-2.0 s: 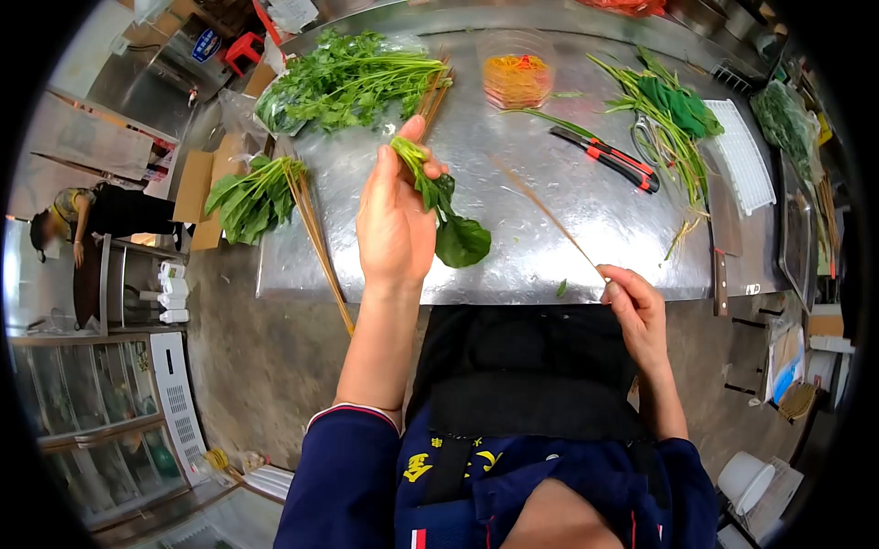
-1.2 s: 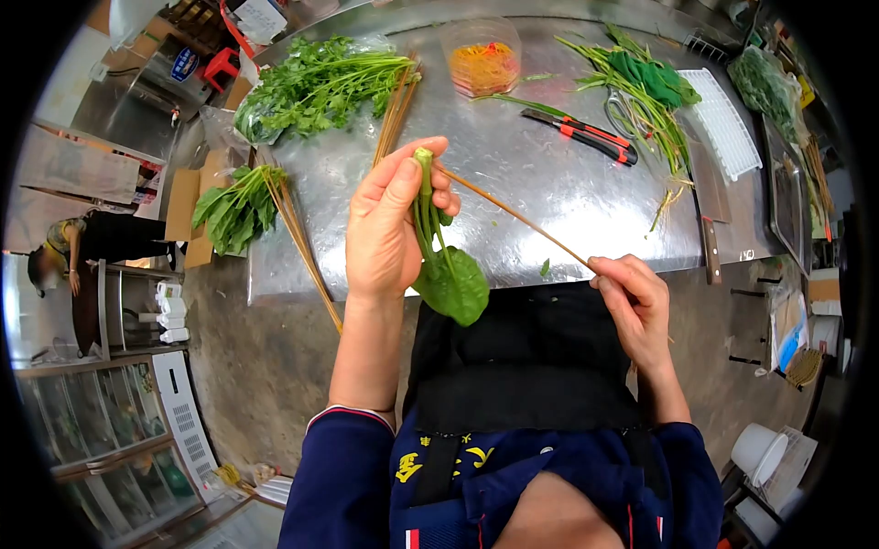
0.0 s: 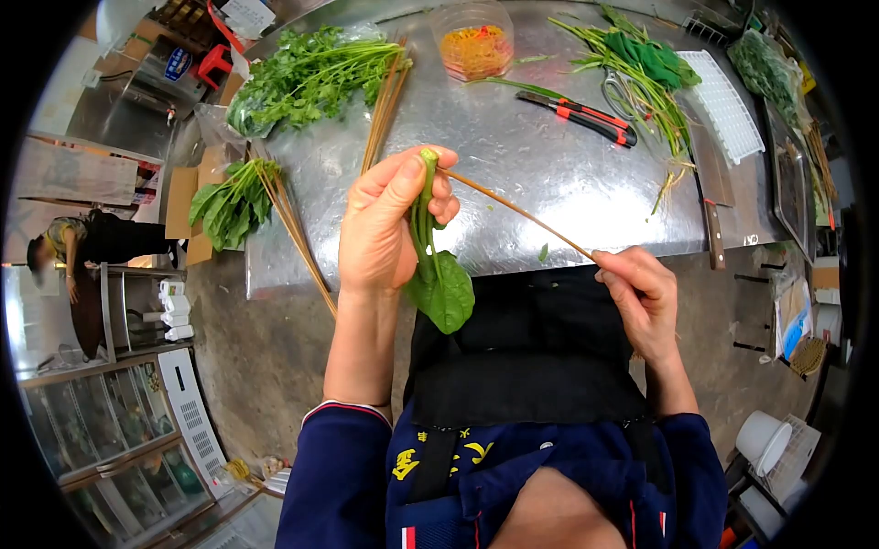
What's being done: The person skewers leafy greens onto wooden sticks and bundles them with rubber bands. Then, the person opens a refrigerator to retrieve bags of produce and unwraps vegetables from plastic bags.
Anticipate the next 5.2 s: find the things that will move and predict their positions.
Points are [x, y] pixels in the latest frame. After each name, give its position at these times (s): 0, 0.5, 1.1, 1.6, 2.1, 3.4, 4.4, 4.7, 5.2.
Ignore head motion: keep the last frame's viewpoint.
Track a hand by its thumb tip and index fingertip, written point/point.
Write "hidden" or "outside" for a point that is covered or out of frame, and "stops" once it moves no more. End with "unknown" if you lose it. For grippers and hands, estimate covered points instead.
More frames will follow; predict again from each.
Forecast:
leafy green sprig: [435, 261] [430, 270] [439, 277] [442, 297] [400, 239] [446, 72] [499, 114] [511, 125] hidden
single wooden skewer: [522, 213] [515, 239] [519, 227] [508, 239] [486, 199] [449, 237] [407, 270] [417, 267] [373, 308]
bundle of skewered broad-leaf greens: [275, 199] [275, 199] [275, 199] [275, 199] [275, 199] [233, 268] [261, 275] [262, 275] [275, 284]
left hand: [406, 158]/[443, 152] [412, 173]/[449, 168] [436, 183]/[469, 179] [466, 209]/[492, 215] [371, 153]/[401, 135] [264, 290]/[277, 267] [284, 292]/[308, 275] [285, 296]/[305, 275] [296, 305]/[318, 289]
right hand: [607, 276]/[598, 254] [590, 298]/[567, 292] [581, 277]/[574, 261] [568, 283]/[550, 306] [558, 260]/[536, 267] [459, 156]/[446, 134] [405, 347]/[404, 337] [398, 338]/[405, 329] [396, 361]/[403, 352]

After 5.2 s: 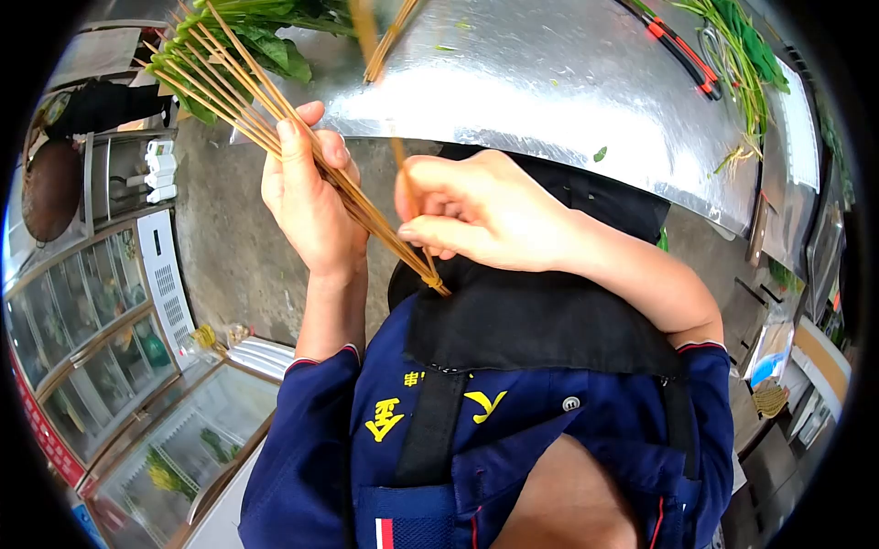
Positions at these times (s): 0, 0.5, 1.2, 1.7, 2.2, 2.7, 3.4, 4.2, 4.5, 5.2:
leafy green sprig: hidden hidden hidden hidden hidden [327, 13] outside hidden hidden hidden
single wooden skewer: [394, 144] [395, 140] [470, 114] [469, 113] [441, 139] [349, 137] [282, 40] hidden hidden hidden
bundle of skewered broad-leaf greens: [258, 103] [232, 113] [259, 99] [261, 100] [265, 111] [271, 103] [199, 61] [146, 63] [151, 58] [169, 30]
left hand: [280, 125]/[318, 109] [256, 129]/[290, 110] [279, 121]/[319, 107] [288, 119]/[322, 109] [299, 138]/[327, 125] [299, 135]/[336, 123] [268, 106]/[287, 87] [177, 55]/[193, 31] [188, 55]/[200, 27] [213, 56]/[232, 22]
right hand: [411, 228]/[423, 217] [420, 237]/[430, 227] [429, 227]/[438, 206] [427, 228]/[437, 212] [424, 235]/[437, 225] [418, 271]/[427, 258] [379, 204]/[377, 177] [411, 155]/[386, 167] [391, 180]/[388, 211] [385, 202]/[410, 241]

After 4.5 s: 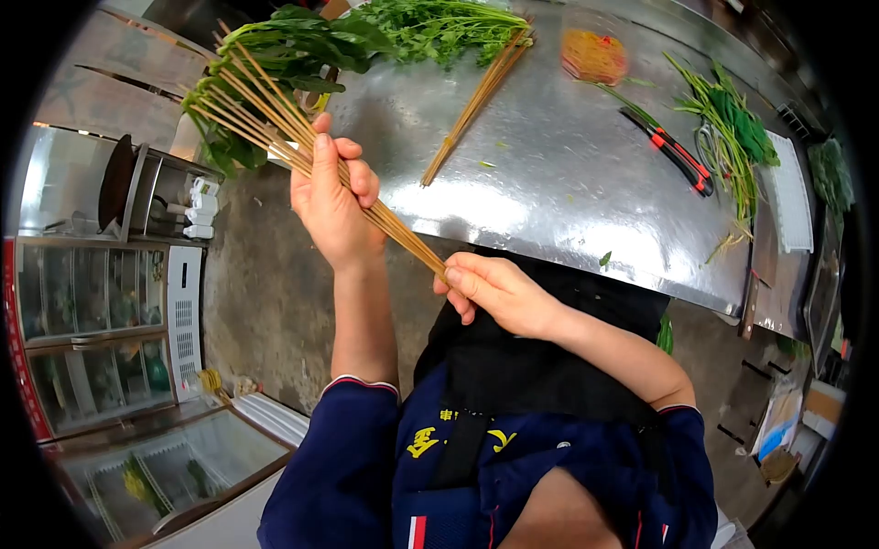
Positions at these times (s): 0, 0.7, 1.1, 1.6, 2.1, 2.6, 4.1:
bundle of skewered broad-leaf greens: [275, 121] [289, 97] [303, 123] [307, 122] [316, 127] [346, 134] [307, 129]
left hand: [318, 138]/[327, 118] [334, 145]/[348, 122] [312, 137]/[332, 112] [307, 143]/[330, 115] [332, 144]/[350, 122] [335, 144]/[358, 122] [323, 152]/[345, 130]
right hand: [449, 271]/[441, 294] [444, 286]/[455, 317] [467, 257]/[440, 300] [473, 297]/[462, 285] [472, 303]/[470, 298] [474, 314]/[470, 323] [462, 271]/[460, 285]

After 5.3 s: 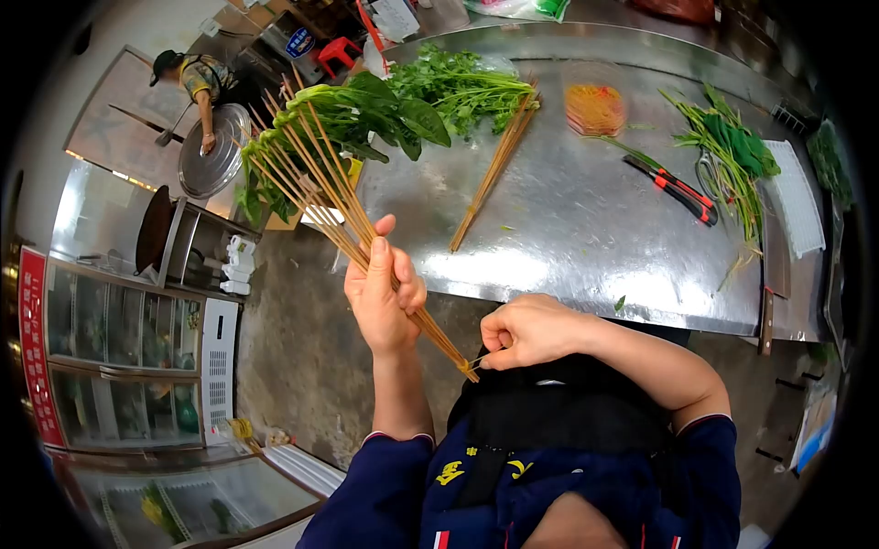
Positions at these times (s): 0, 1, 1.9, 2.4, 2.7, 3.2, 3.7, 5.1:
bundle of skewered broad-leaf greens: [323, 185] [275, 233] [374, 126] [656, 54] [685, 84] [564, 68] [530, 102] [302, 128]
bundle of skewered cilantro: [503, 121] [503, 121] [503, 121] [512, 111] [461, 91] [441, 108] [456, 141] [251, 175]
left hand: [372, 244]/[387, 221] [302, 240]/[309, 217] [478, 218]/[481, 191] [512, 166]/[497, 159] [475, 137]/[486, 150] [499, 184]/[514, 169] [558, 223]/[532, 175] [346, 209]/[339, 194]
right hand: [491, 365]/[505, 350] [461, 337]/[457, 321] [507, 254]/[490, 257] [673, 205]/[651, 207] [684, 205]/[668, 201] [582, 242]/[579, 239] [554, 260]/[547, 223] [631, 258]/[629, 250]

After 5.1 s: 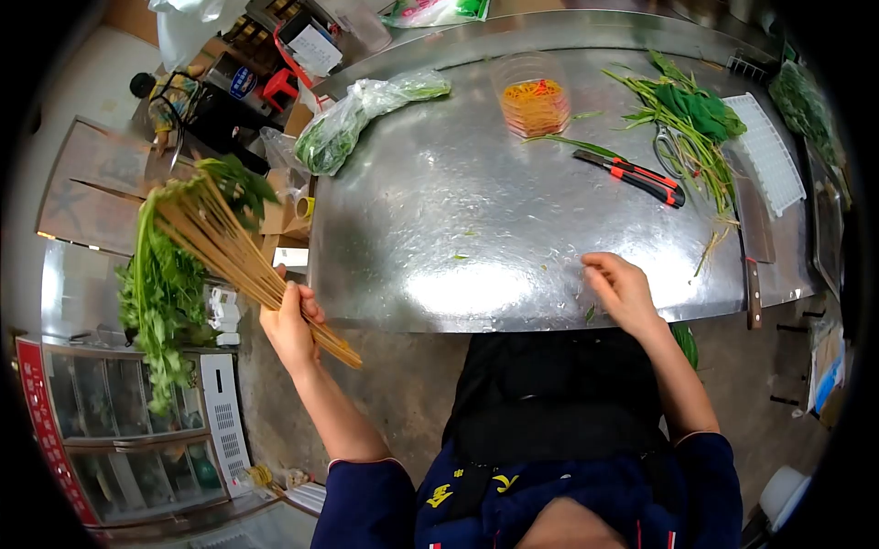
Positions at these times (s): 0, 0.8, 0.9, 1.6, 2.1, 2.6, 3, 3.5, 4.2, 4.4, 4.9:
bundle of skewered cilantro: [203, 254] [377, 198] [380, 201] [381, 191] stops
clear plastic bag of greens: [354, 113] [354, 113] [354, 113] [366, 95] [354, 78] [266, 130] [202, 306] [306, 457] [278, 433] [287, 441] [274, 400]
left hand: [290, 284]/[283, 267] [416, 267]/[414, 264] [414, 271]/[402, 273] [347, 117]/[327, 102] [324, 93]/[321, 89] [215, 123]/[202, 102] [173, 315]/[135, 290] [300, 472]/[301, 450] [309, 438]/[298, 424] [273, 458]/[276, 422] [341, 438]/[353, 430]
right hand: [590, 272]/[588, 262] [603, 258]/[601, 254] [604, 259]/[601, 255] [600, 256]/[598, 254] [598, 248]/[597, 248] [576, 216]/[573, 209] [251, 352]/[237, 297] [352, 469]/[325, 440] [344, 427]/[320, 397] [345, 453]/[333, 426] [326, 434]/[324, 409]

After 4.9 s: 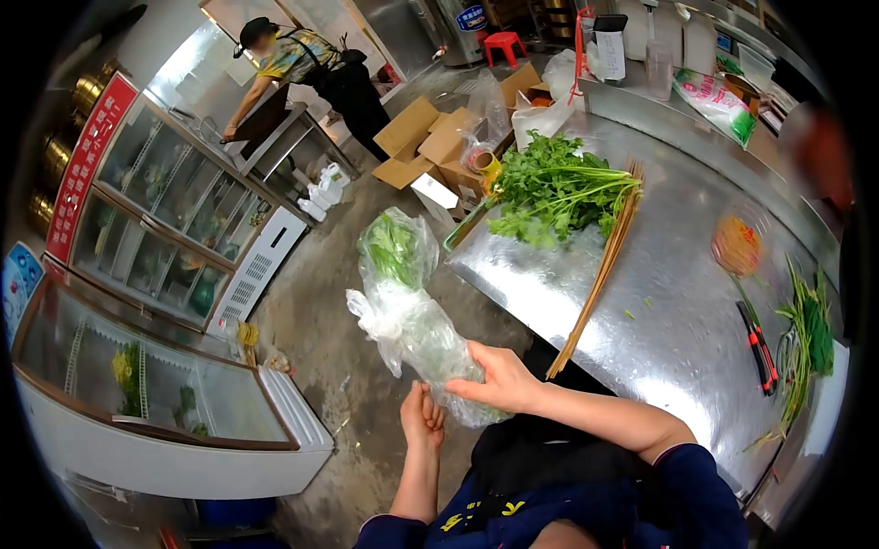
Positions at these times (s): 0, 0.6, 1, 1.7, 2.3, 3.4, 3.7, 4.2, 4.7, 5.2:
clear plastic bag of greens: [408, 316] [390, 304] [439, 299] [467, 246] [474, 251] [259, 469] [288, 457] [323, 412] [270, 398] [254, 395]
left hand: [414, 386]/[430, 386] [454, 351]/[449, 329] [466, 338]/[471, 326] [492, 286]/[497, 281] [484, 289]/[488, 277] [312, 489]/[295, 488] [323, 478]/[306, 476] [330, 422]/[324, 419] [265, 402]/[266, 404] [251, 391]/[253, 398]
right hand: [452, 387]/[459, 360] [484, 402]/[479, 354] [563, 407]/[569, 400] [567, 386]/[578, 387] [579, 373]/[589, 377] [582, 351]/[587, 358] [568, 367]/[581, 364] [612, 363]/[619, 350] [589, 371]/[596, 367] [551, 382]/[561, 381]

